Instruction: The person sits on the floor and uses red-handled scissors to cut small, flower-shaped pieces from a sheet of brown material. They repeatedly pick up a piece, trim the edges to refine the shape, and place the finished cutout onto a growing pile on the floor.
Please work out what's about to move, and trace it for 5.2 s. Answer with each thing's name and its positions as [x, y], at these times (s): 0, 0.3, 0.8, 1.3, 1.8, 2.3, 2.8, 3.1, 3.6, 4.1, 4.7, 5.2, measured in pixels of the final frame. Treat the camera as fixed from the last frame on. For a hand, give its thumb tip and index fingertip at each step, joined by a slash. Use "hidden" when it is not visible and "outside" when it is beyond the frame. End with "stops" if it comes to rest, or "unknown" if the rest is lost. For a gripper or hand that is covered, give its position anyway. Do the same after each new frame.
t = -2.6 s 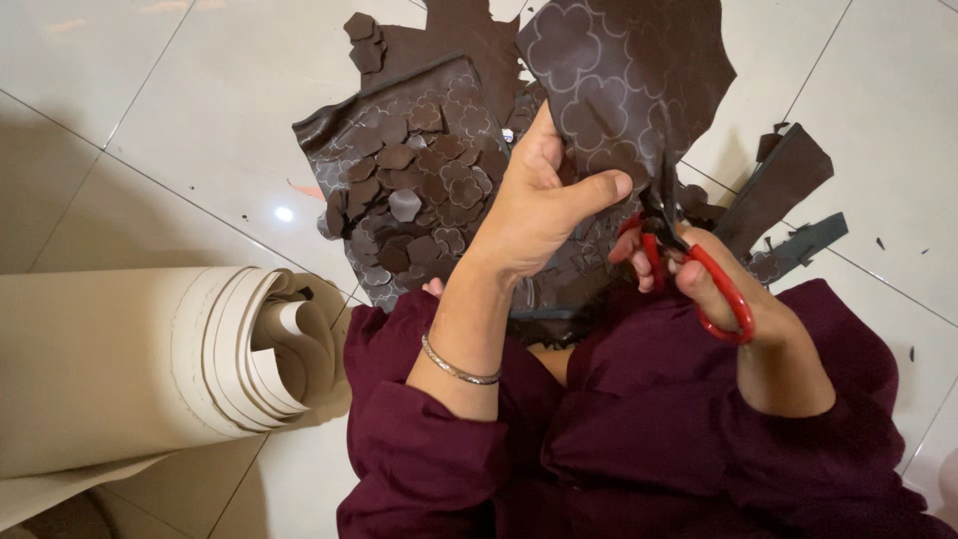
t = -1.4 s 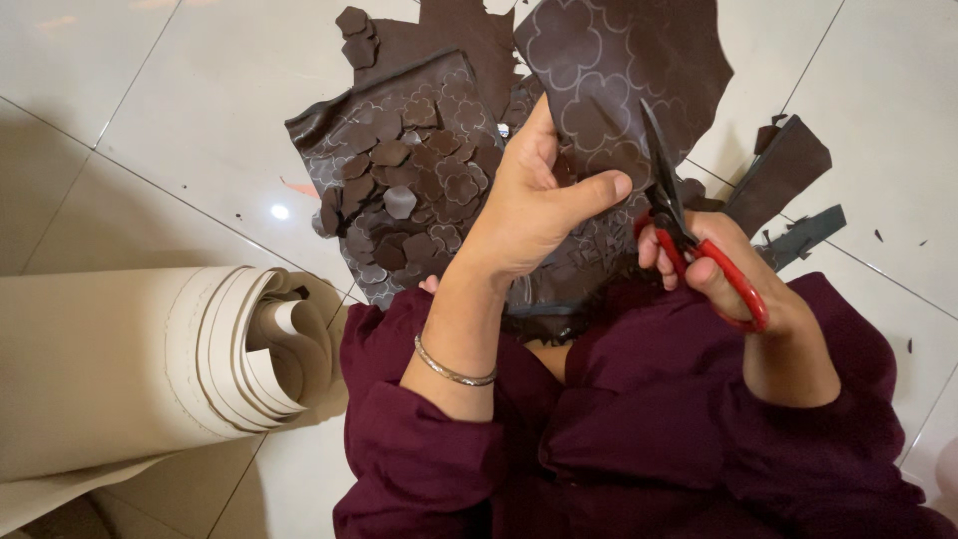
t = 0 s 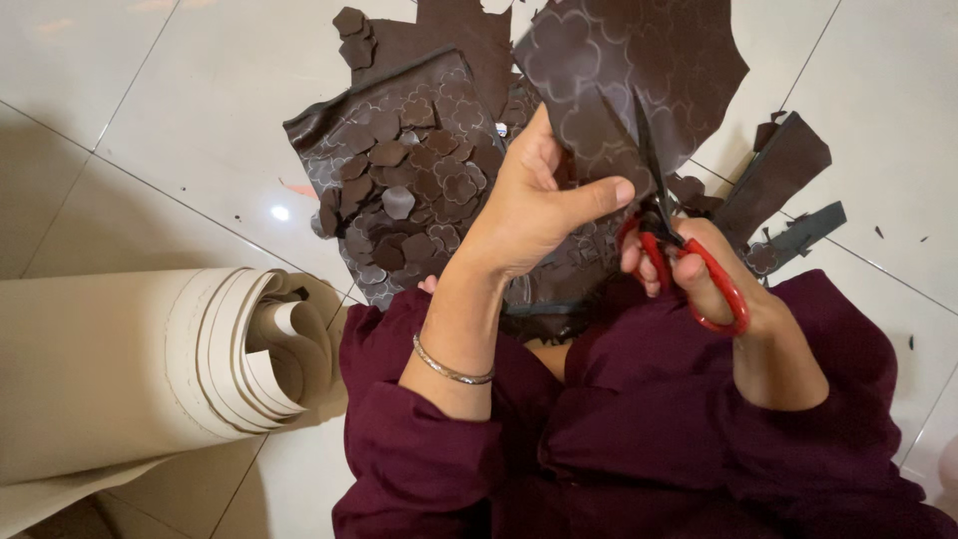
brown sheet with flower outlines: [632, 79] [637, 81] [642, 81] [619, 94] [621, 108] [620, 106] [605, 100] [631, 89] [637, 84] [645, 87] [664, 93] [667, 90]
left hand: [631, 191]/[615, 90] [632, 195]/[618, 100] [628, 195]/[621, 88] [612, 157]/[595, 78] [597, 164]/[622, 89] [595, 166]/[617, 86] [593, 186]/[599, 44] [599, 135]/[577, 44] [617, 142]/[533, 30] [632, 156]/[474, 35] [638, 165]/[481, 39] [631, 160]/[472, 34]
right hand: [703, 270]/[638, 269] [704, 270]/[632, 262] [704, 269]/[643, 270] [678, 232]/[627, 248] [694, 234]/[642, 258] [709, 244]/[635, 263] [671, 257]/[624, 246] [658, 250]/[613, 249] [697, 251]/[604, 246] [705, 257]/[610, 248] [726, 273]/[626, 252] [726, 268]/[651, 267]

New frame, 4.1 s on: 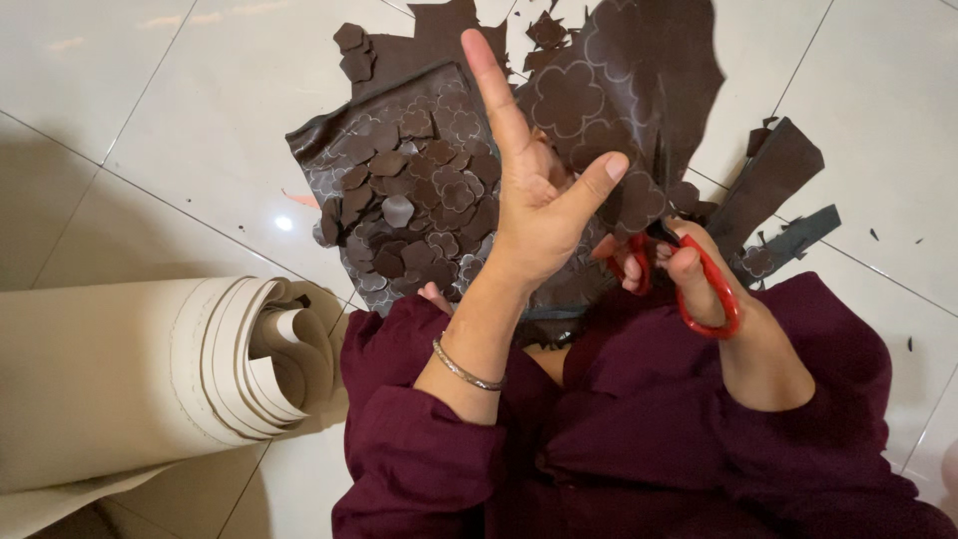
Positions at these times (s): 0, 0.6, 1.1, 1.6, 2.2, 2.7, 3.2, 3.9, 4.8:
red-handled scissors: [665, 240] [673, 242] [673, 237] [674, 234] [675, 233] [671, 231] [669, 229] [666, 226] [687, 199]
brown sheet with flower outlines: [632, 96] [653, 102] [656, 98] [654, 104] [698, 109] [728, 126] [721, 124] [728, 131] hidden
left hand: [621, 163]/[467, 49] [627, 172]/[473, 53] [620, 167]/[463, 49] [627, 166]/[474, 44] [627, 197]/[497, 44] [621, 206]/[510, 56] [622, 212]/[524, 45] [631, 219]/[549, 53] [612, 206]/[555, 68]
right hand: [696, 260]/[605, 253] [717, 275]/[621, 257] [718, 270]/[646, 271] [715, 269]/[661, 280] [720, 269]/[656, 276] [711, 269]/[659, 279] [708, 266]/[652, 276] [704, 264]/[663, 262] [727, 229]/[651, 244]

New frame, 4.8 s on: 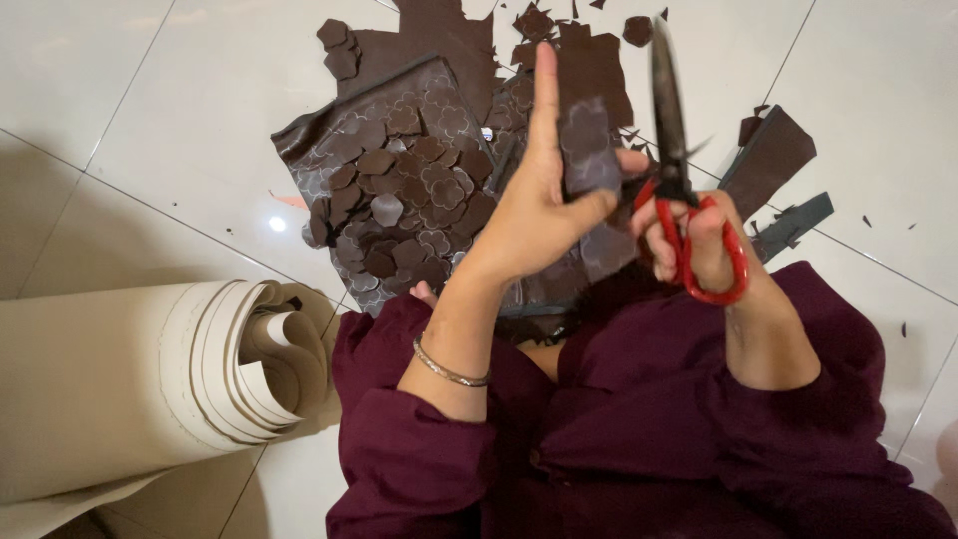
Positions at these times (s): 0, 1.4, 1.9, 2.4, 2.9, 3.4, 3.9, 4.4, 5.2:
red-handled scissors: [677, 190] [691, 167] [632, 210] [631, 202] [630, 202] [634, 203] [634, 201] [628, 201] [621, 201]
brown strip with flower outlines: [596, 183] [586, 92] [586, 81] [625, 116] [628, 114] [628, 116] [628, 117] [620, 124] [612, 119]
left hand: [601, 199]/[539, 60] [551, 133]/[542, 112] [554, 123]/[539, 86] [593, 144]/[568, 97] [594, 144]/[564, 92] [590, 144]/[560, 89] [589, 144]/[558, 87] [593, 149]/[559, 101] [592, 144]/[558, 105]
right hand: [717, 220]/[642, 236] [683, 174]/[642, 185] [644, 245]/[597, 224] [655, 247]/[590, 227] [674, 250]/[591, 239] [685, 249]/[616, 251] [688, 248]/[629, 255] [683, 245]/[611, 252] [659, 238]/[608, 254]

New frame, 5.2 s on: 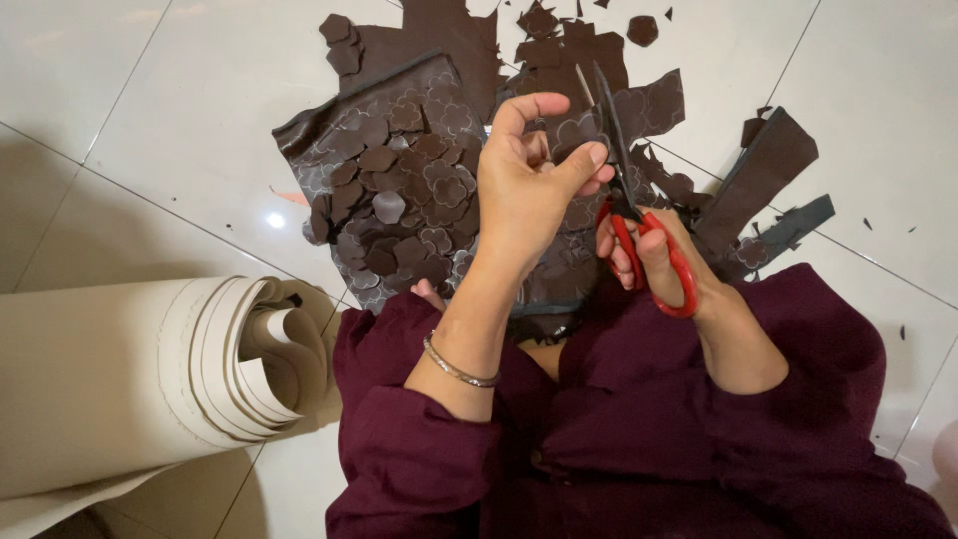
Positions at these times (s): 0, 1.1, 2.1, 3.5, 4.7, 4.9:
red-handled scissors: [624, 202] [638, 199] [629, 199] [631, 204] [644, 192] [638, 196]
small brown flower cutout: hidden [570, 142] [575, 137] [579, 143] [587, 151] [588, 151]
left hand: [597, 145]/[564, 104] [588, 148]/[567, 99] [590, 150]/[563, 59] [593, 160]/[571, 58] [597, 149]/[582, 133] [598, 147]/[583, 133]
right hand: [663, 240]/[611, 255] [686, 231]/[634, 266] [655, 242]/[590, 231] [694, 247]/[607, 257] [654, 226]/[603, 218] [658, 242]/[598, 226]

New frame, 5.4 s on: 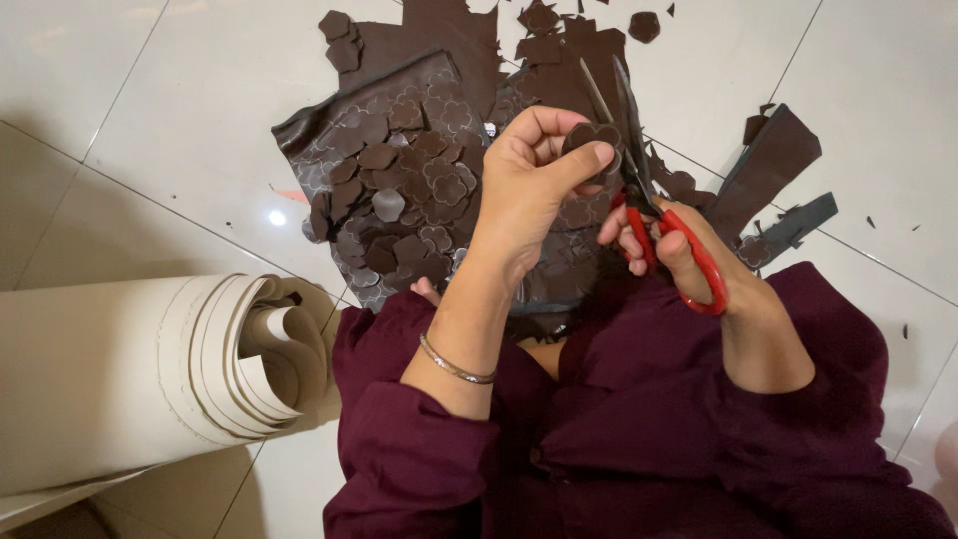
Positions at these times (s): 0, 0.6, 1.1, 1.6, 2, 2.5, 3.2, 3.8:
red-handled scissors: [641, 195] [638, 197] [643, 200] [643, 201] [644, 203] [644, 203] [655, 178] [640, 185]
small brown flower cutout: [593, 150] [594, 152] [594, 154] [595, 157] [595, 159] [596, 166] [480, 85] [505, 92]
left hand: [602, 145]/[589, 130] [601, 147]/[588, 132] [601, 148]/[586, 133] [603, 150]/[590, 135] [604, 152]/[592, 137] [607, 156]/[595, 137] [480, 78]/[444, 56] [494, 73]/[484, 73]
right hand: [688, 243]/[615, 243] [691, 241]/[611, 246] [700, 234]/[628, 257] [700, 237]/[616, 249] [696, 235]/[615, 250] [704, 237]/[624, 253] [661, 199]/[611, 211] [635, 210]/[606, 218]

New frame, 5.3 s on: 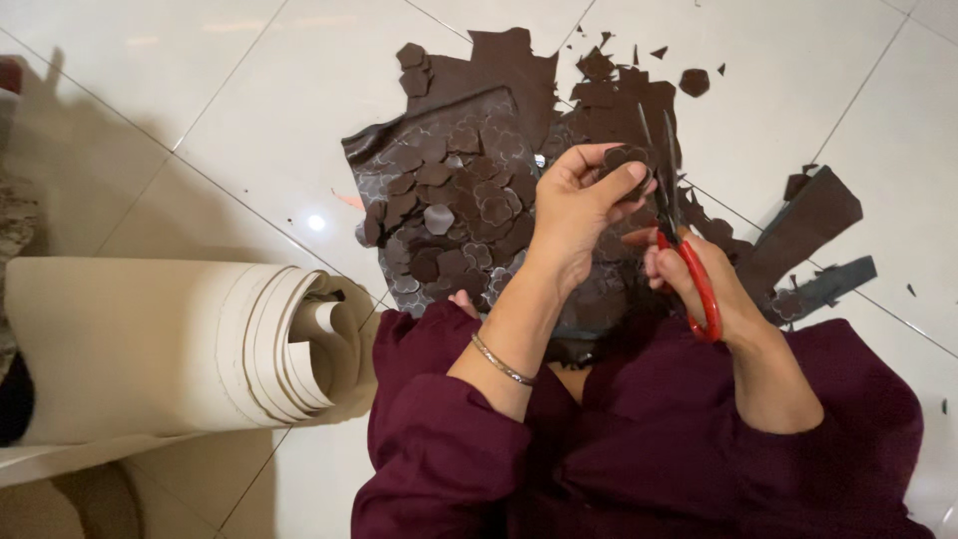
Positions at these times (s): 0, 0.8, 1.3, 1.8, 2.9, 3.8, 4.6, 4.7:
red-handled scissors: [671, 228] [675, 245] [672, 243] [697, 213] [700, 210] [671, 234] [664, 237] [673, 228]
small brown flower cutout: [629, 169] [634, 184] [634, 188] [631, 186] [628, 197] [632, 179] stops
left hand: [635, 166]/[627, 153] [644, 184]/[633, 165] [647, 185]/[636, 162] [640, 179]/[636, 170] [637, 190]/[632, 192] [649, 183]/[637, 165] stops
right hand: [659, 250]/[635, 242] [675, 262]/[637, 269] [690, 265]/[645, 284] [673, 236]/[649, 234] [687, 222]/[647, 227] [706, 274]/[636, 270] [693, 270]/[646, 287] [685, 255]/[648, 275]

